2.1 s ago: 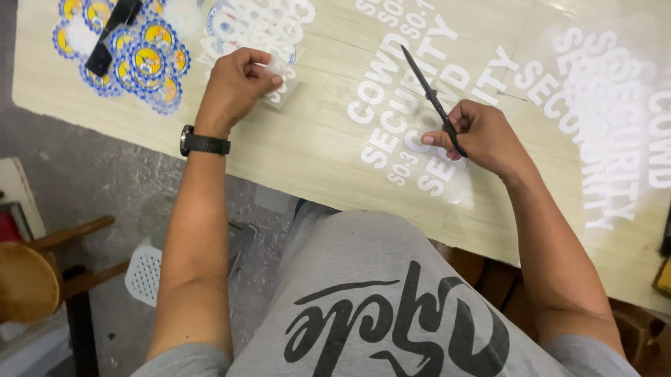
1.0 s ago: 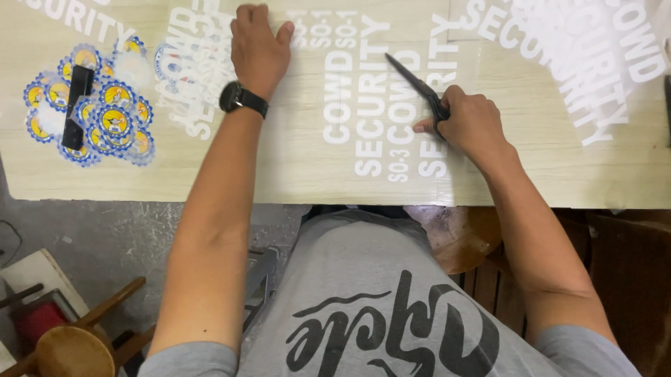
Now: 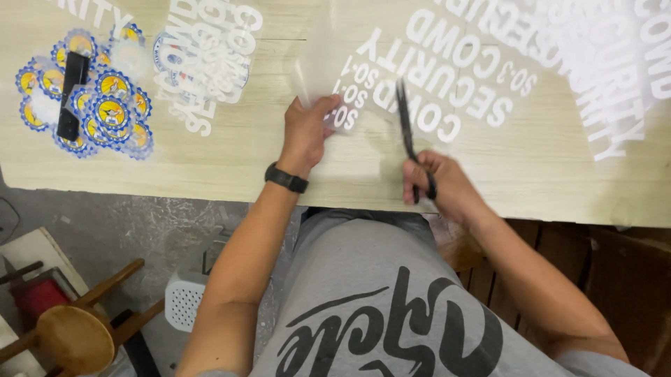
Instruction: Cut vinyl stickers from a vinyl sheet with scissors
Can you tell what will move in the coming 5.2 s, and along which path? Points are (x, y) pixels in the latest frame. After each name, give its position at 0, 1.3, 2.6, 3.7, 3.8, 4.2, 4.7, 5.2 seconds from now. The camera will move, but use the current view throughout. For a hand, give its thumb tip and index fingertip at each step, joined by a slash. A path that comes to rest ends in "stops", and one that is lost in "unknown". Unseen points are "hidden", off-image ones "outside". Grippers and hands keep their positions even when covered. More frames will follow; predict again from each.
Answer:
black scissors: (408, 136) (382, 129) (380, 125) (399, 129) (413, 130) (413, 120) (402, 123) (386, 127)
clear vinyl sheet with COWD SECURITY lettering: (446, 68) (450, 50) (442, 48) (434, 63) (441, 70) (430, 82) (426, 74) (418, 84)
left hand: (342, 93)/(329, 90) (351, 105)/(331, 97) (353, 113)/(335, 107) (331, 113)/(308, 104) (330, 113)/(305, 102) (330, 109)/(309, 97) (324, 106)/(320, 109) (323, 112)/(313, 111)
right hand: (401, 160)/(411, 172) (365, 146)/(379, 166) (364, 139)/(374, 160) (398, 142)/(414, 163) (415, 143)/(435, 160) (420, 133)/(441, 146) (412, 136)/(428, 151) (392, 139)/(405, 154)

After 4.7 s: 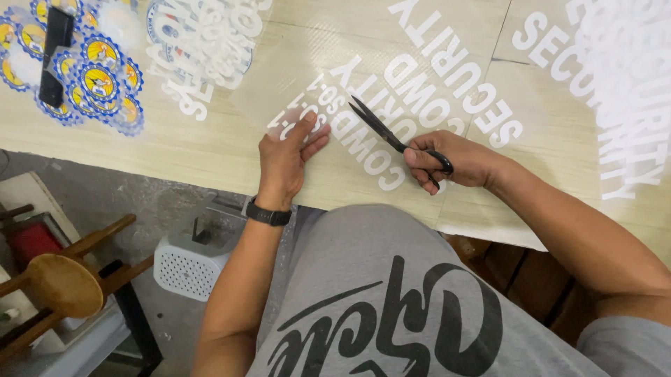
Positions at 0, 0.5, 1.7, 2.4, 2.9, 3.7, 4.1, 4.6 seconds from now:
black scissors: (392, 139) (375, 140) (366, 125) (352, 110) (345, 96) outside (418, 118) (365, 82)
clear vinyl sheet with COWD SECURITY lettering: (419, 103) (410, 113) (406, 110) (403, 125) (410, 127) (418, 149) stops
small clear vinyl piece with SO-1 lettering: hidden hidden hidden hidden hidden (354, 33) outside outside
left hand: (311, 112)/(307, 111) (307, 120)/(299, 113) (311, 118)/(305, 111) (310, 125)/(303, 116) (309, 128)/(303, 119) (325, 54)/(324, 59) (316, 11)/(313, 27) (304, 17)/(298, 44)
right hand: (400, 155)/(416, 171) (378, 155)/(392, 171) (367, 158)/(386, 161) (354, 133)/(371, 145) (342, 122)/(361, 131) (388, 39)/(416, 35) (403, 157)/(418, 148) (356, 136)/(384, 127)

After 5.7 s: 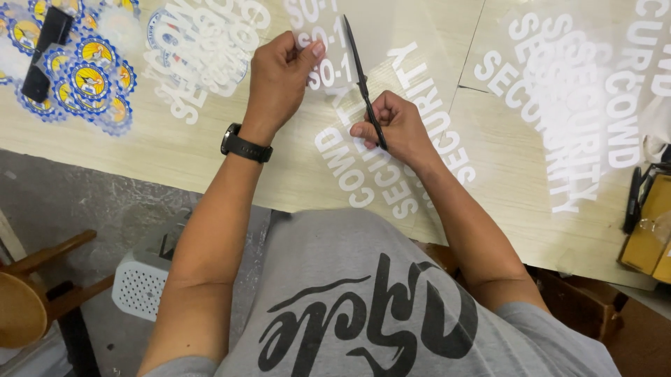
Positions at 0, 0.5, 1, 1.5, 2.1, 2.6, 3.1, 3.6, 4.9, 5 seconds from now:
black scissors: (363, 84) (363, 79) (359, 79) (391, 77) (370, 125) (368, 123) (370, 123) (366, 125) (379, 66) (378, 88)
small clear vinyl piece with SO-1 lettering: (333, 37) (334, 51) (335, 71) (329, 101) (325, 96) (325, 97) (328, 98) (332, 108) (320, 92) (317, 73)
left hand: (320, 44)/(306, 69) (330, 62)/(317, 81) (328, 82)/(324, 89) (318, 91)/(316, 90) (322, 88)/(328, 72) (322, 89)/(331, 73) (325, 91)/(329, 69) (330, 105)/(328, 67) (314, 87)/(311, 92) (309, 73)/(306, 77)
right hand: (350, 128)/(376, 122) (352, 127)/(377, 119) (349, 125)/(364, 115) (381, 123)/(398, 119) (375, 166)/(398, 153) (374, 166)/(398, 151) (376, 169)/(397, 155) (374, 168)/(396, 155) (364, 115)/(384, 107) (371, 134)/(386, 127)

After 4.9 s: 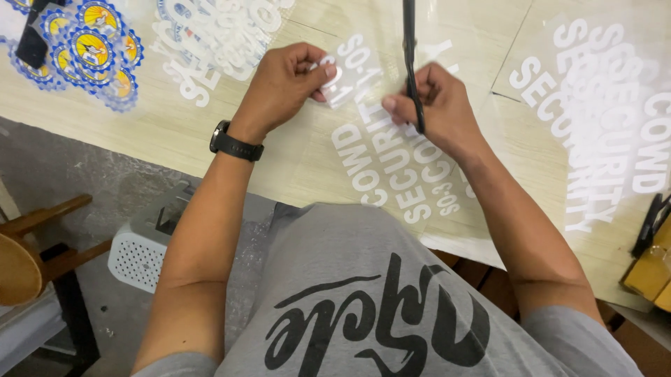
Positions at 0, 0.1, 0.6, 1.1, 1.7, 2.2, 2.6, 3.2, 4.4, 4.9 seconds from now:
black scissors: (410, 50) (405, 75) (384, 102) (382, 101) (377, 99) (375, 101) (423, 62) (432, 46) (448, 31) (466, 45)
clear vinyl sheet with COWD SECURITY lettering: (404, 145) (404, 145) (404, 145) (404, 145) (404, 145) (404, 145) (404, 145) (404, 145) (404, 145) (422, 96)
small clear vinyl piece with SO-1 lettering: (342, 73) (341, 52) (354, 49) (355, 54) (351, 73) (350, 79) (350, 65) (353, 71) hidden hidden
left hand: (337, 68)/(332, 72) (333, 51)/(329, 55) (344, 50)/(340, 51) (344, 53)/(339, 54) (349, 68)/(343, 70) (350, 74)/(343, 77) (360, 72)/(344, 83) (353, 86)/(352, 65) (331, 70)/(326, 41) (377, 145)/(362, 117)
right hand: (387, 104)/(409, 97) (392, 124)/(408, 118) (380, 155)/(402, 139) (379, 151)/(404, 138) (376, 150)/(401, 137) (375, 150)/(399, 137) (408, 112)/(429, 107) (409, 87)/(437, 91) (423, 68)/(450, 77) (449, 16)/(472, 47)

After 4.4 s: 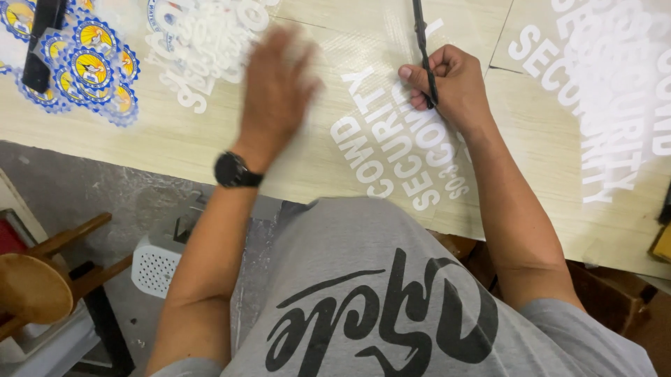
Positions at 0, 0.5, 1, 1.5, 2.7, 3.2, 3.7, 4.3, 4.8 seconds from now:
black scissors: (420, 29) (441, 41) (483, 62) (469, 63) (399, 197) (388, 176) (387, 173) (390, 166) (388, 160)
clear vinyl sheet with COWD SECURITY lettering: (402, 131) (402, 96) (393, 87) (388, 84) (405, 82) (395, 88) (394, 88) (395, 96) (390, 98)
left hand: (310, 80)/(301, 52) (363, 149)/(346, 122) (327, 77)/(337, 56) (350, 108)/(328, 91) (373, 97)/(369, 107) (374, 108)/(370, 93) (373, 107)/(368, 92) (374, 115)/(360, 117) (372, 127)/(357, 110)
right hand: (400, 68)/(428, 74) (420, 14)/(446, 42) (460, 49)/(485, 61) (446, 47)/(474, 64) (387, 223)/(397, 232) (370, 198)/(390, 214) (365, 197)/(385, 210) (369, 190)/(391, 204) (371, 181)/(384, 197)

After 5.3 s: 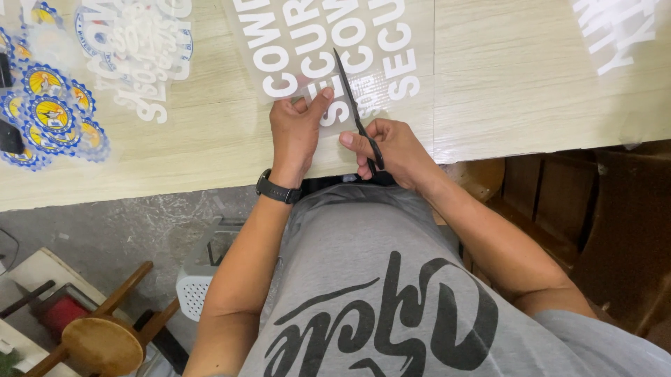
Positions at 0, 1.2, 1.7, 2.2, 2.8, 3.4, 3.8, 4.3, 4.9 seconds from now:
black scissors: (353, 107) (346, 92) (342, 91) (336, 75) (328, 60) (323, 54) (319, 51) (316, 46) (302, 30)
clear vinyl sheet with COWD SECURITY lettering: (335, 52) (336, 61) (335, 61) (330, 58) (327, 60) (331, 65) (331, 69) (331, 74) (325, 83)
left hand: (331, 89)/(312, 79) (333, 112)/(325, 107) (333, 110)/(328, 110) (334, 115)/(328, 114) (333, 116)/(327, 119) (338, 117)/(331, 120) (337, 124)/(331, 129) (338, 137)/(334, 141) (334, 150)/(327, 160)
right hand: (341, 133)/(360, 146) (338, 119)/(356, 133) (334, 118)/(354, 131) (327, 98)/(348, 116) (320, 86)/(345, 104) (314, 77)/(340, 98) (310, 69)/(336, 90) (306, 67)/(336, 86) (291, 53)/(331, 68)

